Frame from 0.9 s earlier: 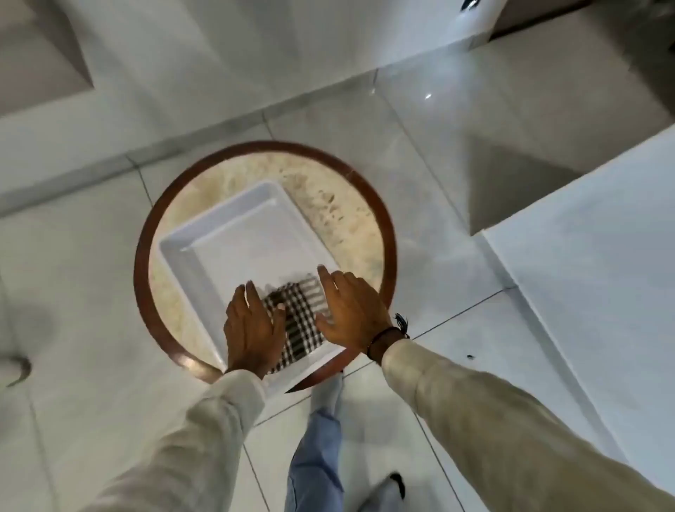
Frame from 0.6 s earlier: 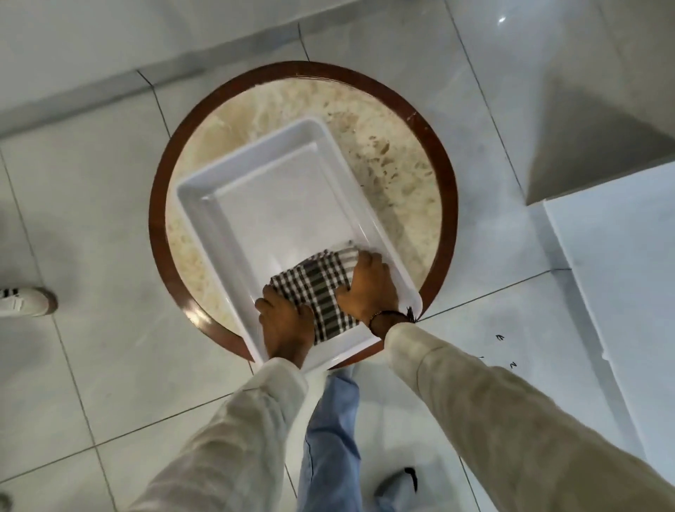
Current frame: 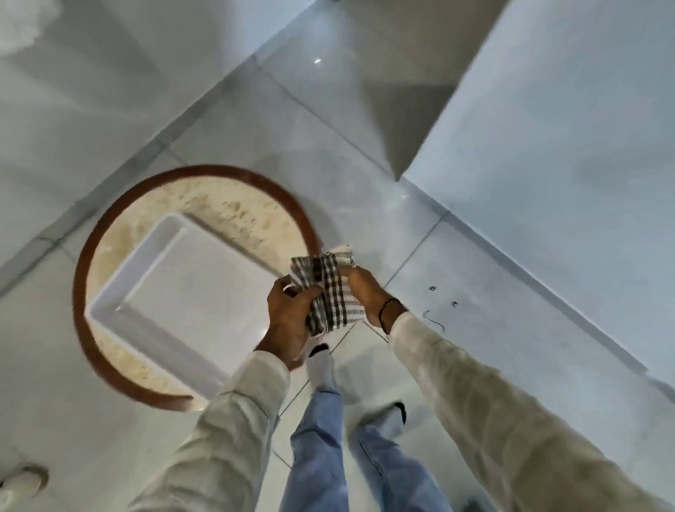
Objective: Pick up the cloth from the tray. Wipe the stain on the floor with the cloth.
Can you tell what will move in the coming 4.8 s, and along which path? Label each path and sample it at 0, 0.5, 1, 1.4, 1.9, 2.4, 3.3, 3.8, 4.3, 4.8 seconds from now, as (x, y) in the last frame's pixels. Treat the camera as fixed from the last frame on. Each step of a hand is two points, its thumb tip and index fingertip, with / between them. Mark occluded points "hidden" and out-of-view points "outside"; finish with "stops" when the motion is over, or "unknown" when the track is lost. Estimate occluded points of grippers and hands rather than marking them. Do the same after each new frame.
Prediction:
black and white checkered cloth: (328, 292) (484, 341) (449, 333) (447, 340) (441, 324) (454, 310) (445, 296) (436, 291) (459, 302) (422, 289)
left hand: (320, 290)/(308, 283) (444, 310)/(442, 306) (398, 308)/(399, 291) (392, 301)/(393, 285) stops
right hand: (337, 269)/(329, 277) (481, 326)/(475, 330) (447, 338)/(448, 335) (430, 336)/(447, 331) (426, 322)/(441, 314) (438, 305)/(454, 300) (428, 292)/(443, 285) (420, 290)/(434, 281) (444, 301)/(459, 293) (410, 293)/(417, 280)

